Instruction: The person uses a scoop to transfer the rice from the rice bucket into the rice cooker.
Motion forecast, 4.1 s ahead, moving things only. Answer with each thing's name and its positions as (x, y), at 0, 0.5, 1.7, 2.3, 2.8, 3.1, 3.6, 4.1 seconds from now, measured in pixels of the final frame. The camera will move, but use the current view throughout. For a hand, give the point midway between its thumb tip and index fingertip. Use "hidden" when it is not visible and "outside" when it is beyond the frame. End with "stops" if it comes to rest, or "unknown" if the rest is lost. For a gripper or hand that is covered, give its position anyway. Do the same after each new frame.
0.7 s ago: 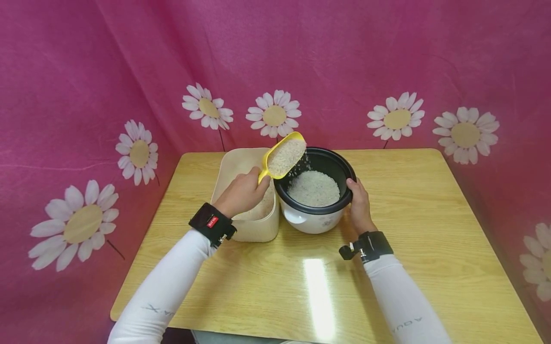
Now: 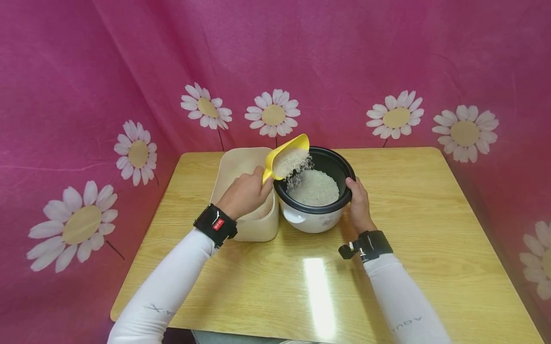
yellow plastic scoop: (284, 160) (285, 159) (287, 159) (288, 161) (287, 160) (285, 160) (265, 155) (238, 161)
left hand: (271, 180) (271, 180) (274, 178) (274, 178) (274, 177) (272, 179) (259, 178) (234, 183)

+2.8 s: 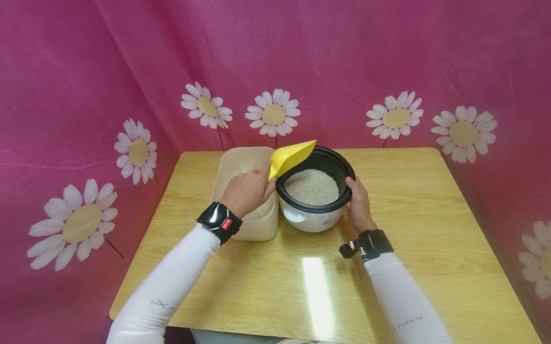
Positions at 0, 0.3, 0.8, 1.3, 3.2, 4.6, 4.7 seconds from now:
yellow plastic scoop: (288, 160) (285, 159) (265, 155) (239, 161) (246, 198) (250, 199) (251, 199)
left hand: (274, 177) (272, 178) (259, 177) (234, 183) (241, 205) (249, 201) (251, 199)

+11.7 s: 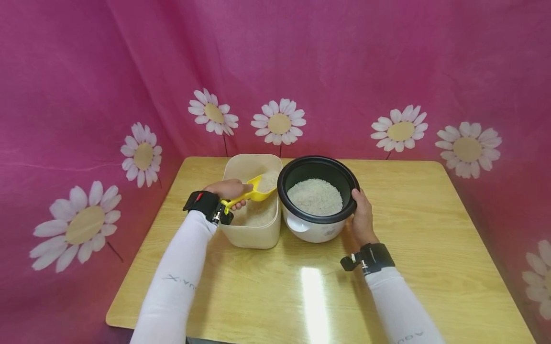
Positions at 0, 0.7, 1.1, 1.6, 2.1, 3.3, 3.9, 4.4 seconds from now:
yellow plastic scoop: (260, 188) (253, 183) (249, 180) (250, 169) (268, 164) (285, 172) (290, 170) (297, 164)
left hand: (255, 195) (247, 191) (241, 190) (242, 183) (259, 181) (273, 189) (279, 185) (282, 184)

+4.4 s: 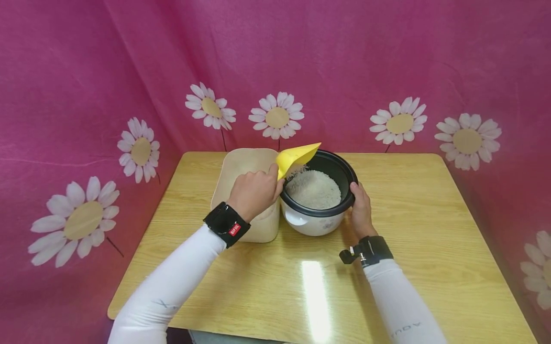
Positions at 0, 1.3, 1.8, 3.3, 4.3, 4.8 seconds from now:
yellow plastic scoop: (294, 159) (290, 160) (264, 152) (239, 180) (245, 193) (250, 201)
left hand: (280, 179) (277, 180) (257, 175) (235, 194) (241, 201) (246, 209)

